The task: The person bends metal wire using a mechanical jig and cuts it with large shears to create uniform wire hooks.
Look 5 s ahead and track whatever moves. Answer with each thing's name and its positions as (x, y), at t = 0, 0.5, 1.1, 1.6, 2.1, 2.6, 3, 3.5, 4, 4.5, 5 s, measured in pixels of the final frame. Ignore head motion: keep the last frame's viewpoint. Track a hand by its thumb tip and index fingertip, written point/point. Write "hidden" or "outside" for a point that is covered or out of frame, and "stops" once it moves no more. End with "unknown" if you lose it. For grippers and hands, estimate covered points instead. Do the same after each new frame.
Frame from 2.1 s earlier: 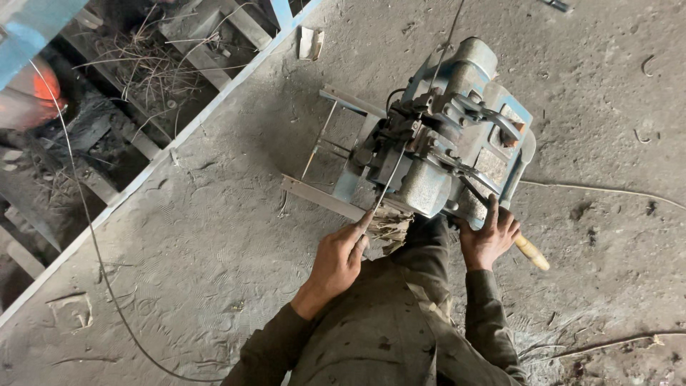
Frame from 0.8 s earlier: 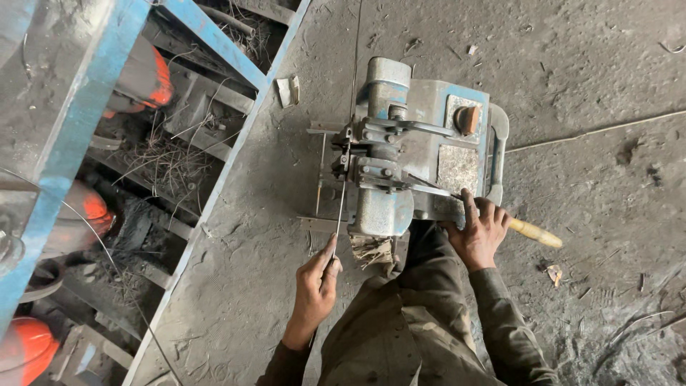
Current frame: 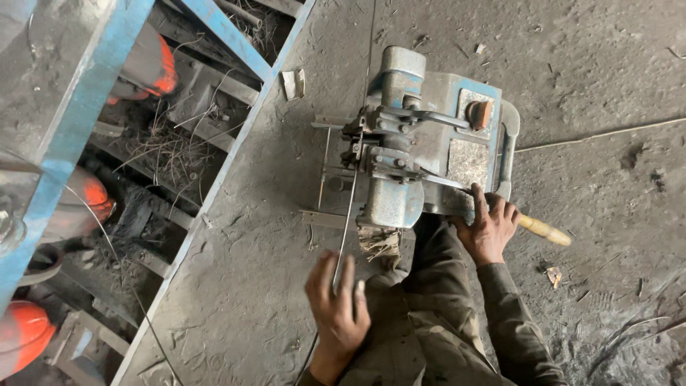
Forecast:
long metal wire: (343, 247) (354, 220) (355, 216) (347, 204) (350, 203) (349, 203) (352, 203) (368, 204) (385, 222) (389, 224) (392, 232)
file with wooden handle: (519, 220) (523, 218) (531, 215) (534, 220) (531, 211) (538, 214) (546, 215) (554, 207) (557, 204) (565, 226) (568, 229)
left hand: (354, 279)/(341, 255) (340, 233)/(349, 211) (342, 233)/(349, 209) (334, 218)/(342, 195) (340, 217)/(348, 195) (339, 218)/(348, 195) (339, 215)/(349, 194) (355, 225)/(364, 199) (372, 248)/(379, 220) (372, 256)/(382, 227) (379, 262)/(382, 232)
right hand: (455, 216)/(474, 185) (459, 215)/(478, 183) (463, 216)/(483, 181) (460, 217)/(488, 180) (464, 209)/(489, 179) (465, 215)/(494, 183) (469, 215)/(501, 184) (476, 204)/(512, 169) (487, 212)/(515, 174) (501, 220)/(519, 193) (500, 221)/(519, 197)

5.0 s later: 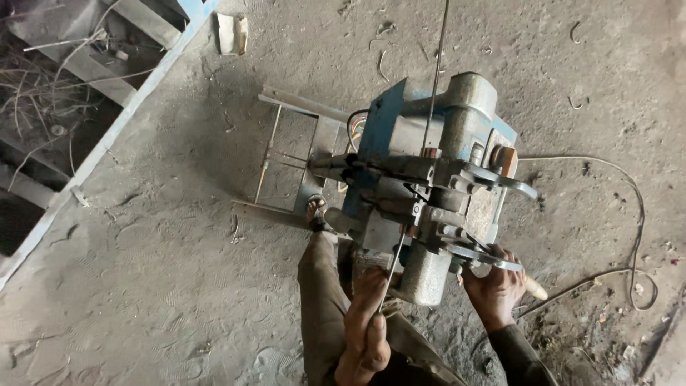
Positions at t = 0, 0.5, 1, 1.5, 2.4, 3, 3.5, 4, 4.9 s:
long metal wire: (389, 281) (388, 262) (392, 262) (399, 284) (404, 254) (402, 263) (400, 245) (406, 233) (392, 196)
file with wooden handle: (526, 281) (536, 284) (535, 290) (538, 285) (541, 276) (543, 275) (537, 270) (540, 269) (552, 223)
left hand: (373, 314)/(378, 279) (369, 296)/(377, 266) (369, 296)/(382, 269) (372, 317)/(386, 293) (388, 285)/(396, 275) (390, 299)/(398, 289) (388, 272)/(394, 252) (392, 259)/(402, 226) (378, 209)/(391, 181)
right hand: (465, 263)/(488, 245) (466, 256)/(500, 245) (464, 252)/(503, 243) (467, 249)/(507, 237) (468, 244)/(506, 232) (468, 243)/(509, 229) (468, 241)/(506, 225) (469, 236)/(511, 221) (475, 203)/(516, 183)

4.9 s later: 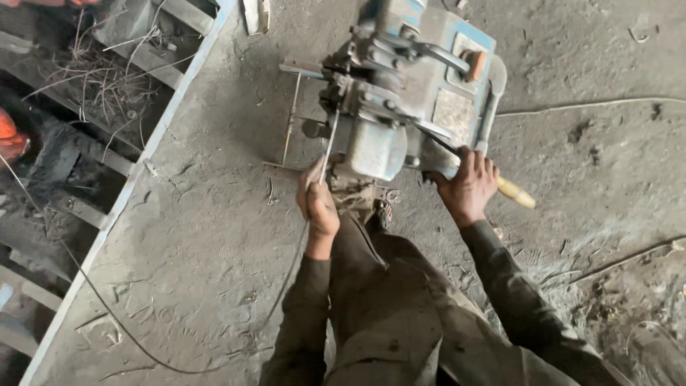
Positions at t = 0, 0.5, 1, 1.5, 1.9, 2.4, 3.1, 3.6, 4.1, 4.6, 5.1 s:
long metal wire: (324, 172) (324, 141) (328, 151) (326, 150) (327, 149) (327, 149) (335, 150) (355, 146) (357, 145) (366, 160) (378, 153)
file with wooden handle: (498, 183) (505, 161) (499, 174) (501, 173) (504, 173) (504, 173) (501, 171) (509, 172) (506, 180) (516, 179) (529, 193)
left hand: (311, 183)/(322, 158) (316, 156)/(323, 131) (318, 162)/(327, 138) (317, 165)/(325, 141) (318, 163)/(324, 137) (317, 157)/(325, 131) (328, 162)/(331, 136) (346, 175)/(351, 151) (348, 175)/(353, 150) (357, 192)/(363, 168) (371, 188)/(375, 161)
right hand: (428, 173)/(460, 150) (435, 155)/(468, 129) (429, 165)/(461, 141) (434, 168)/(465, 143) (433, 169)/(466, 143) (433, 168)/(466, 140) (433, 168)/(463, 142) (446, 170)/(474, 147) (450, 180)/(476, 157) (467, 178)/(482, 156) (460, 180)/(492, 164)

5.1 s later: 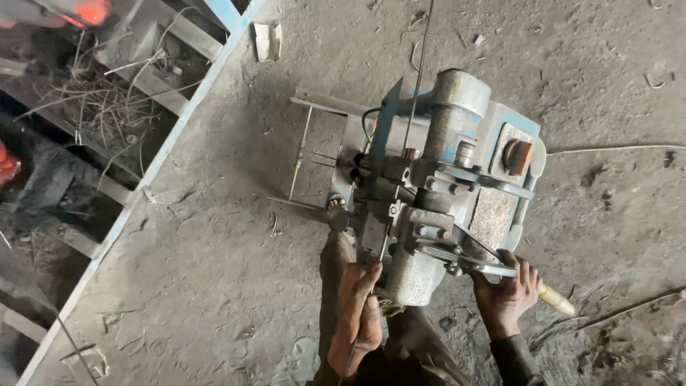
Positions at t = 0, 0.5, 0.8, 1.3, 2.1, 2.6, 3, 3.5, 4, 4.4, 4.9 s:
long metal wire: (382, 255) (371, 266) (371, 272) (384, 256) (383, 259) (374, 217) (382, 218) (386, 215) (397, 216) (387, 217) (378, 216)
file with wooden handle: (541, 291) (550, 286) (553, 289) (551, 289) (561, 290) (560, 251) (565, 254) (561, 260) (560, 264) (561, 257) (567, 252)
left hand: (372, 296)/(379, 264) (356, 304)/(361, 270) (354, 301)/(365, 266) (367, 285)/(377, 252) (372, 278)/(382, 244) (368, 228)/(372, 198) (376, 231)/(380, 195) (379, 227)/(386, 191) (392, 230)/(400, 192) (377, 231)/(385, 198) (368, 231)/(375, 200)
right hand: (467, 263)/(502, 252) (477, 260)/(508, 248) (475, 259)/(512, 247) (475, 255)/(513, 247) (479, 255)/(520, 243) (485, 228)/(524, 209) (485, 229)/(523, 211) (486, 231)/(524, 214) (483, 236)/(525, 217) (481, 237)/(518, 216) (487, 237)/(523, 213)

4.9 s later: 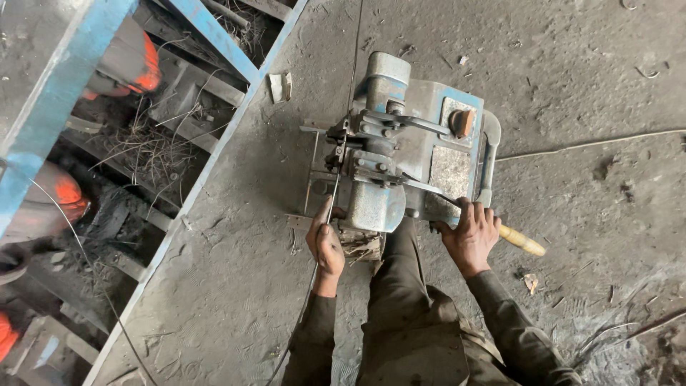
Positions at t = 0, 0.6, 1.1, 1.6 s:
long metal wire: (330, 212) (329, 218) (327, 221) (334, 233)
left hand: (321, 225)/(328, 200) (321, 230)/(328, 206) (319, 234)/(334, 214) (323, 249)/(329, 222)

